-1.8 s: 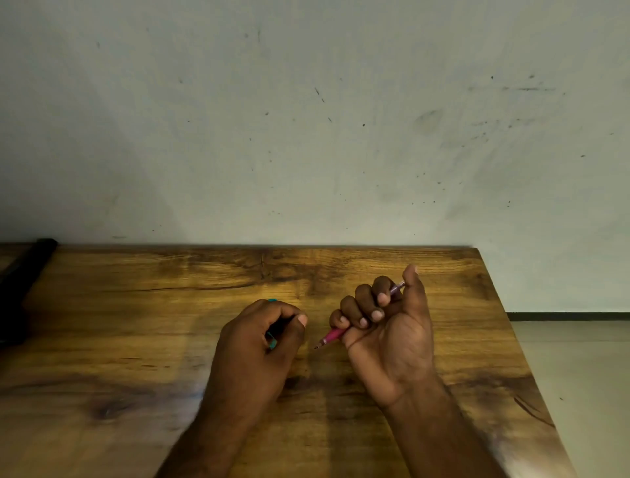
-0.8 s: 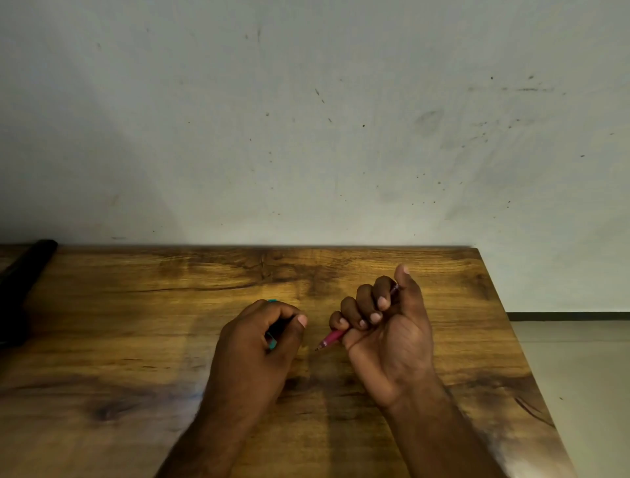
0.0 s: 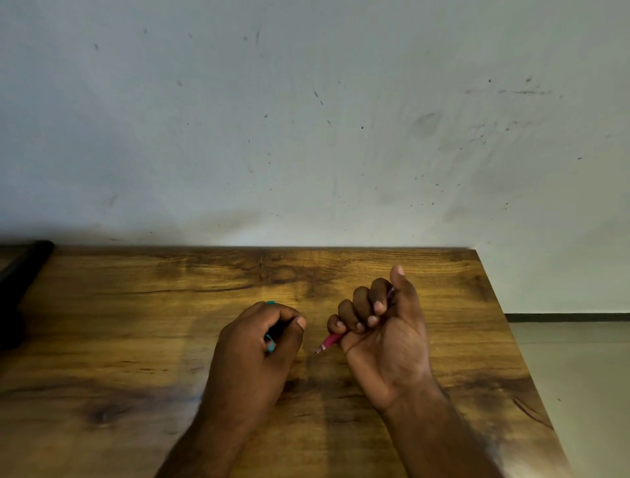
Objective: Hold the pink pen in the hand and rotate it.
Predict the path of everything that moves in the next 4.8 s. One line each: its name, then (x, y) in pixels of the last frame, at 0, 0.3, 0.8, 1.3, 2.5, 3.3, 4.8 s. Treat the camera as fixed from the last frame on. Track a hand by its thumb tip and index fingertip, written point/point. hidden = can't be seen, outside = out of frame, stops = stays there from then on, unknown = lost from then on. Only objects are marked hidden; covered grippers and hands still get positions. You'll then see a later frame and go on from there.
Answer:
right hand: (394, 266)/(380, 311) (396, 265)/(378, 310) (394, 266)/(379, 310) (396, 265)/(377, 309) (398, 263)/(373, 307) (407, 266)/(377, 306) (407, 267)/(383, 306)

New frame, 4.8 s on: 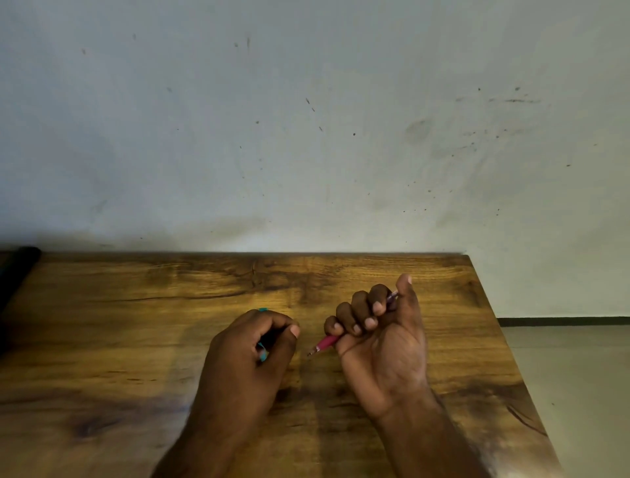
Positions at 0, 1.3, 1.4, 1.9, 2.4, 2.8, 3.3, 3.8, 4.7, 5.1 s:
pink pen: (355, 321) (367, 316) stops
right hand: (401, 273)/(377, 312) (422, 275)/(397, 305) (417, 276)/(396, 305) (414, 275)/(393, 302) (415, 278)/(397, 301) (416, 280)/(401, 304) (414, 274)/(397, 305) (411, 277)/(397, 305) stops

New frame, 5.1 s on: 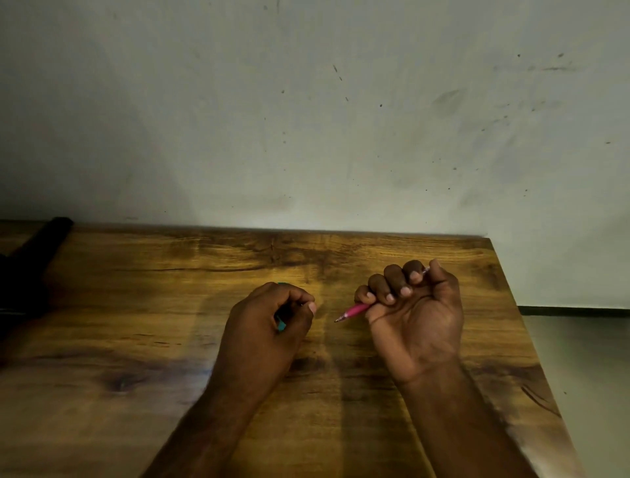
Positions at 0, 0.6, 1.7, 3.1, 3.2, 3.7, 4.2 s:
left hand: (312, 306)/(315, 306) (309, 303)/(312, 293) (307, 298)/(294, 263) stops
right hand: (429, 258)/(414, 280) (429, 259)/(414, 279) (423, 256)/(408, 276) (427, 264)/(414, 282) (427, 262)/(411, 280) (408, 248)/(395, 249) (429, 253)/(406, 278)

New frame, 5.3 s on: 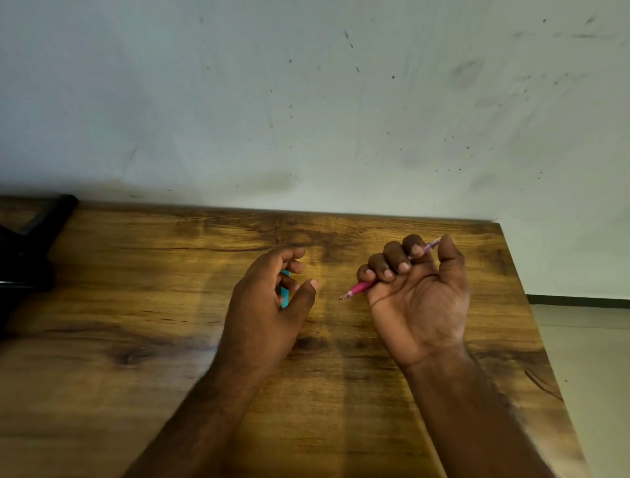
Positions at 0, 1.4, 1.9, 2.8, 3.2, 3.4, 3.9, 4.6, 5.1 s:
right hand: (439, 235)/(415, 257) (445, 233)/(414, 264) (437, 233)/(415, 265) (433, 233)/(414, 267) (431, 239)/(415, 269) (433, 237)/(411, 264) (430, 241)/(411, 265) (432, 242)/(416, 265) (432, 242)/(417, 266)

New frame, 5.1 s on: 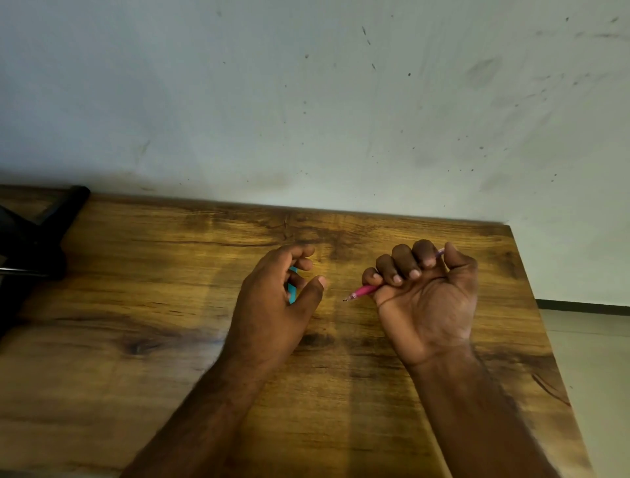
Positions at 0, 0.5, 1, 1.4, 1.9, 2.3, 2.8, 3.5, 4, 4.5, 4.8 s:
pink pen: (396, 274) (394, 275) (394, 274) (391, 270) (396, 268) (398, 271) (399, 271) (399, 270) (399, 267) (406, 260) (407, 256)
right hand: (443, 242)/(427, 266) (441, 241)/(424, 263) (444, 243)/(427, 264) (442, 238)/(416, 250) (448, 233)/(414, 248) (450, 238)/(428, 264) (450, 239)/(428, 262) (448, 237)/(425, 259) (450, 233)/(421, 255) (455, 220)/(424, 247) (460, 212)/(424, 241)

